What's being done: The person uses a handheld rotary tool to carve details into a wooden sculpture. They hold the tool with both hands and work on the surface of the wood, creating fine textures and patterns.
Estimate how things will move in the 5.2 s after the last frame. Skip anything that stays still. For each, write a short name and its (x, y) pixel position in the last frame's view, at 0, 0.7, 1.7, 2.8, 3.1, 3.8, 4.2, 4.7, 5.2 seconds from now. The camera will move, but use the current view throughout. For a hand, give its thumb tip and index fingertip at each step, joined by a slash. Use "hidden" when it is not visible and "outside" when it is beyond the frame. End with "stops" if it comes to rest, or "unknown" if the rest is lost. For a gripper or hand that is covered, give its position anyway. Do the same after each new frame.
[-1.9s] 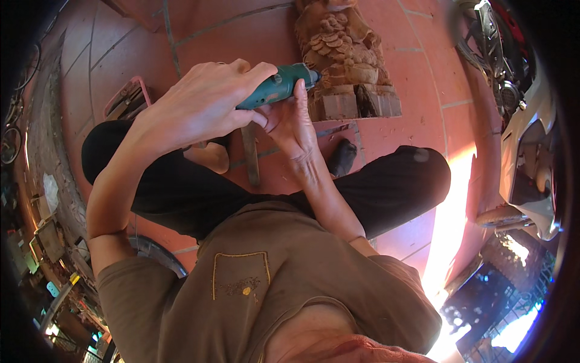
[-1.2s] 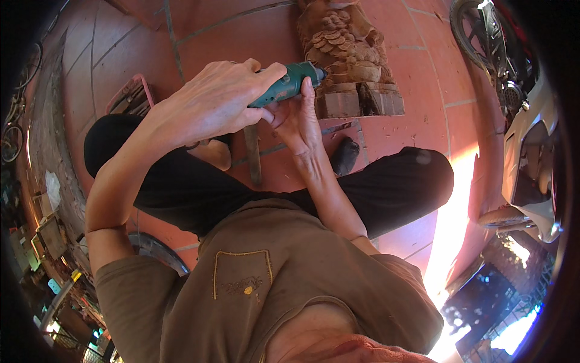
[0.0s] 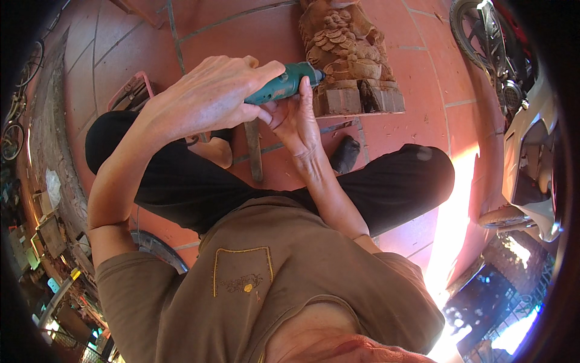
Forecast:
teal corded rotary tool: (282, 84) (277, 82) (284, 77) (270, 85) stops
left hand: (250, 108)/(275, 71) (248, 109)/(271, 70) (259, 101)/(277, 65) (241, 114)/(264, 70) stops
right hand: (309, 76)/(273, 70) (306, 74)/(267, 69) (311, 68)/(275, 64) (299, 75)/(261, 74) (304, 73)/(267, 72) stops

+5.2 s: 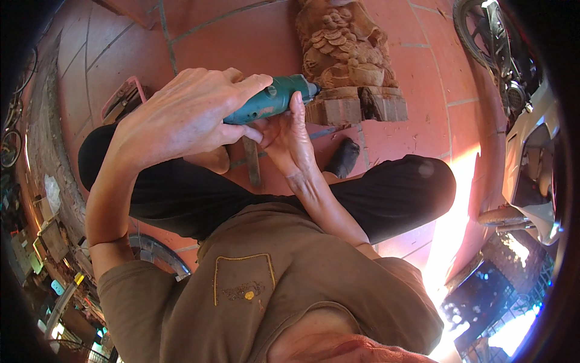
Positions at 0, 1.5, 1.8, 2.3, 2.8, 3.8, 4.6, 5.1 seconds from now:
teal corded rotary tool: (268, 99) (269, 101) (267, 96) (269, 89) (271, 89) (276, 78) (278, 74) (281, 70)
left hand: (234, 129)/(263, 83) (233, 129)/(264, 84) (233, 126)/(262, 79) (237, 118)/(261, 74) (239, 118)/(259, 75) outside outside outside
right hand: (302, 90)/(262, 85) (300, 91)/(263, 87) (297, 85)/(258, 82) (299, 78)/(260, 75) (298, 78)/(262, 76) (311, 74)/(281, 69) (314, 69)/(288, 64) (314, 67)/(286, 64)

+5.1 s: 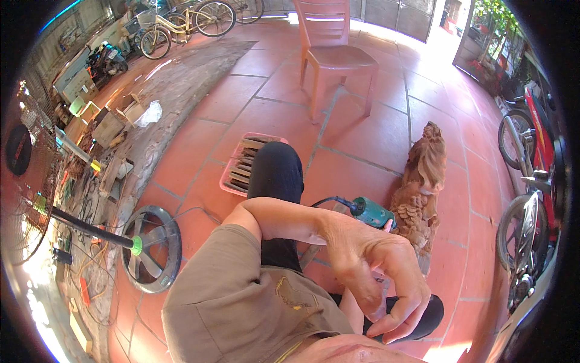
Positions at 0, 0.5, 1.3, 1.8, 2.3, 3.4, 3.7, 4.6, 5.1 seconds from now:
left hand: (370, 328)/(372, 341) (369, 324)/(368, 334) (362, 323)/(364, 337) (410, 256)/(426, 259) (378, 214)/(384, 207) (354, 232)/(382, 211) (352, 232)/(378, 212) (353, 230)/(369, 213) (350, 233)/(369, 214)

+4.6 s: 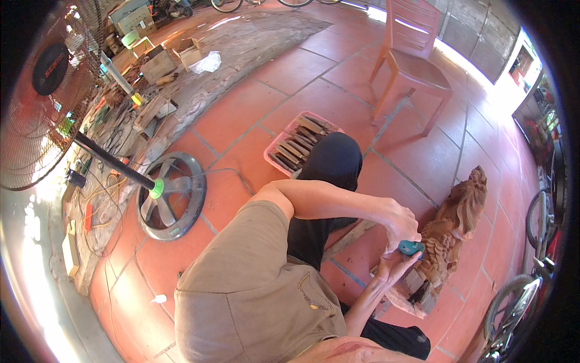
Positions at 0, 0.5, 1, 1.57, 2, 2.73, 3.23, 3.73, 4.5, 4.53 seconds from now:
right hand: (420, 254)/(413, 237) (420, 253)/(412, 238) (419, 252)/(413, 237) (419, 252)/(412, 237) (419, 252)/(412, 237) (419, 252)/(412, 237) (419, 252)/(412, 237) (418, 252)/(412, 237) (411, 250)/(400, 232) (411, 250)/(401, 232)

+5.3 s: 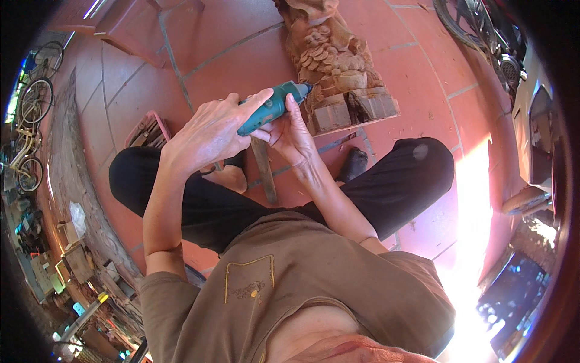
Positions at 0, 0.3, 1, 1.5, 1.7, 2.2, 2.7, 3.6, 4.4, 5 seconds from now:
teal corded rotary tool: (271, 108) (270, 111) (268, 120) (266, 123) (264, 128) (265, 122) (266, 122) (265, 124) (268, 109) (270, 109)
left hand: (239, 134)/(266, 88) (239, 136)/(266, 91) (237, 146)/(261, 101) (236, 150)/(260, 105) (234, 152)/(260, 111) (234, 150)/(260, 105) (235, 147)/(259, 105) (236, 147)/(262, 106) (235, 134)/(264, 89) (239, 134)/(268, 90)
right hand: (290, 93)/(262, 94) (290, 95)/(261, 96) (287, 102)/(258, 104) (285, 107)/(258, 109) (283, 111)/(256, 112) (284, 105)/(258, 106) (284, 106)/(259, 108) (285, 109)/(260, 109) (287, 94)/(262, 97) (290, 94)/(264, 97)

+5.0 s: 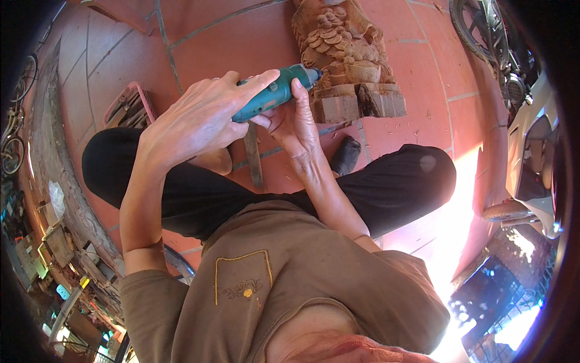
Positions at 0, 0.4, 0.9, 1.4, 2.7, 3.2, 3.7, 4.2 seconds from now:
teal corded rotary tool: (273, 92) (273, 93) (272, 95) (268, 99) (269, 95) (259, 73) (257, 60) (272, 63)
left hand: (235, 119)/(274, 71) (238, 118)/(274, 73) (234, 120)/(271, 75) (228, 124)/(267, 78) (227, 122)/(263, 78) (209, 94)/(251, 59) (204, 78)/(251, 40) (216, 76)/(267, 42)

